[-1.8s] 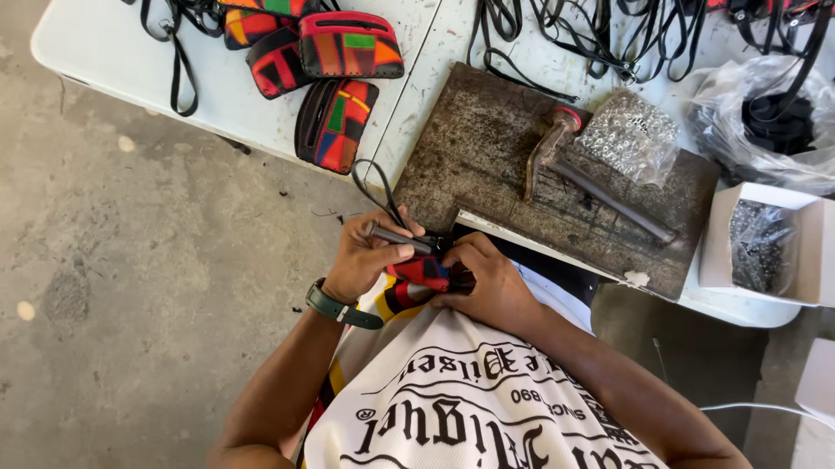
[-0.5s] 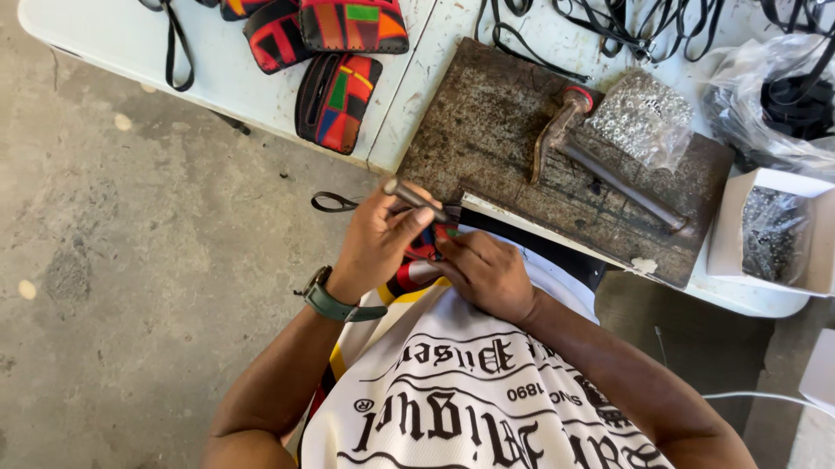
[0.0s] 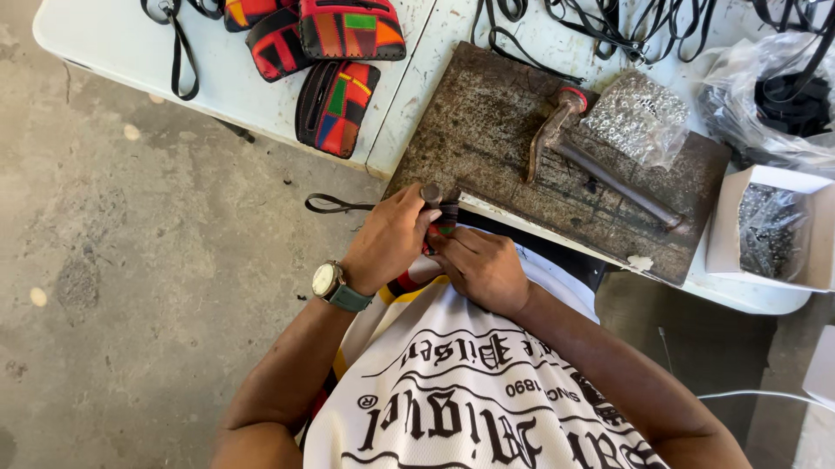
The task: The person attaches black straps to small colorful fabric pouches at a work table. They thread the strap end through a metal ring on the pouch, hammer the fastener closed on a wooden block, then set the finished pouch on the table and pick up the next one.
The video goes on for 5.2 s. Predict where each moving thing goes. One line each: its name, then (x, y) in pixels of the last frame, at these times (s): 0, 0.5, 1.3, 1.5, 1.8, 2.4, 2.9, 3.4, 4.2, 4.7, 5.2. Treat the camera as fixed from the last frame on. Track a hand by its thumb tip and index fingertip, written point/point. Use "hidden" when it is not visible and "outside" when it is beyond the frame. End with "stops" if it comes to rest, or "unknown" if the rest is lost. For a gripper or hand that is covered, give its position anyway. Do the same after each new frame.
red patchwork pouch with black wrist strap: (440, 232) (434, 235) (426, 225) (428, 224) (431, 227) (437, 233) (442, 238) (632, 112) (575, 120) (495, 66) (490, 56)
metal rivet punch: (432, 197) (432, 202) (423, 187) (425, 187) (426, 192) (427, 158) (427, 128) (426, 110) (426, 81) stops
claw hammer with metal handle: (596, 169) (579, 158) outside outside (572, 136) (573, 155) (621, 172) stops
left hand: (435, 212)/(434, 200) (434, 222)/(428, 212) (427, 199)/(428, 185) (428, 201)/(429, 188) (430, 204)/(432, 191) (471, 150)/(469, 135) (436, 142)/(428, 140) (441, 71)/(420, 77) (522, 115)/(532, 87) (453, 70)/(453, 35) (445, 65)/(450, 32)
right hand: (438, 257)/(437, 241) (572, 183)/(598, 157) (807, 33)/(814, 8) outside (558, 162)/(559, 123) (553, 185)/(564, 144) (456, 255)/(470, 220) (646, 154)/(717, 122) (739, 106)/(701, 95) (693, 326)/(707, 293) outside

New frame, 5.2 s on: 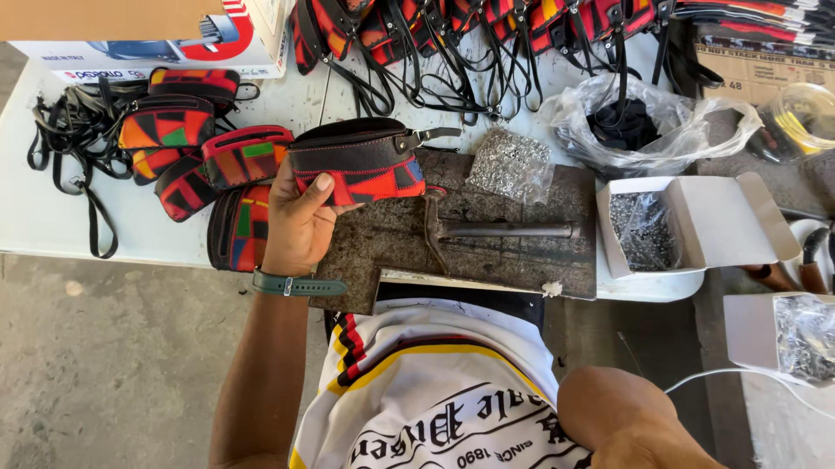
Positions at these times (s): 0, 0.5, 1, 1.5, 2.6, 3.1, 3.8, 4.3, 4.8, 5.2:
red patchwork pouch with black wrist strap: (356, 163) (379, 186) (372, 190) (416, 226) outside (292, 18) stops
patchwork pouch with red zipper panel and green patch: (247, 156) (247, 156) (247, 156) (247, 156) (247, 156) (247, 156) (247, 156) (263, 142) (360, 147) (429, 186)
left hand: (326, 176)/(323, 149) (340, 190)/(342, 160) (328, 178)/(341, 163) (385, 214)/(384, 191) (434, 259)/(431, 243) (432, 261)/(430, 244) (273, 198)/(209, 155) (278, 168)/(274, 141) (340, 181)/(355, 166) (421, 233)/(433, 222)
right hand: outside (470, 210)/(476, 154) (491, 183)/(492, 169) (461, 264)/(461, 233) (313, 10)/(321, 10) (340, 7)/outside (455, 273)/(451, 257) (456, 282)/(452, 270) (459, 223)/(457, 188) (465, 237)/(482, 170)

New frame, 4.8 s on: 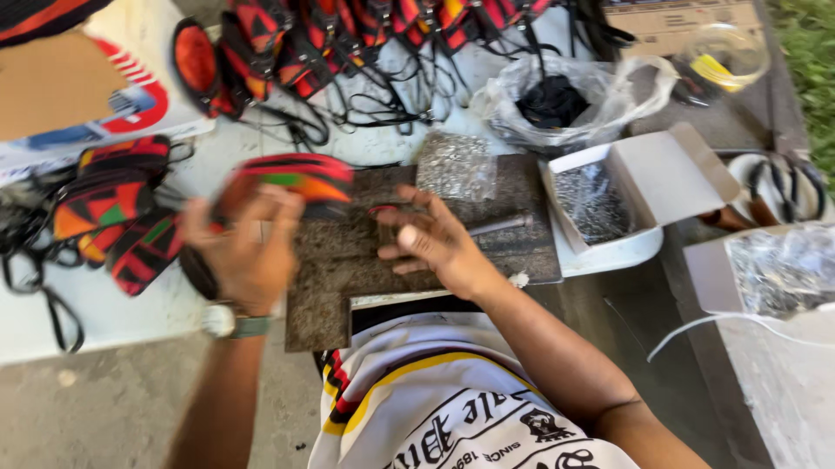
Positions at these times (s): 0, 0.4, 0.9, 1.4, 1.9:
patchwork pouch with red zipper panel and green patch: (287, 186) (364, 210) (372, 216) (419, 246) (385, 231)
left hand: (279, 223)/(289, 205) (370, 256)/(376, 244) (375, 259)/(370, 245) (401, 240)/(387, 231) (360, 231)/(344, 204)
right hand: (405, 237)/(400, 201) (413, 250)/(417, 180) (417, 252)/(418, 188) (564, 190)/(546, 146) (713, 64)/(724, 49)

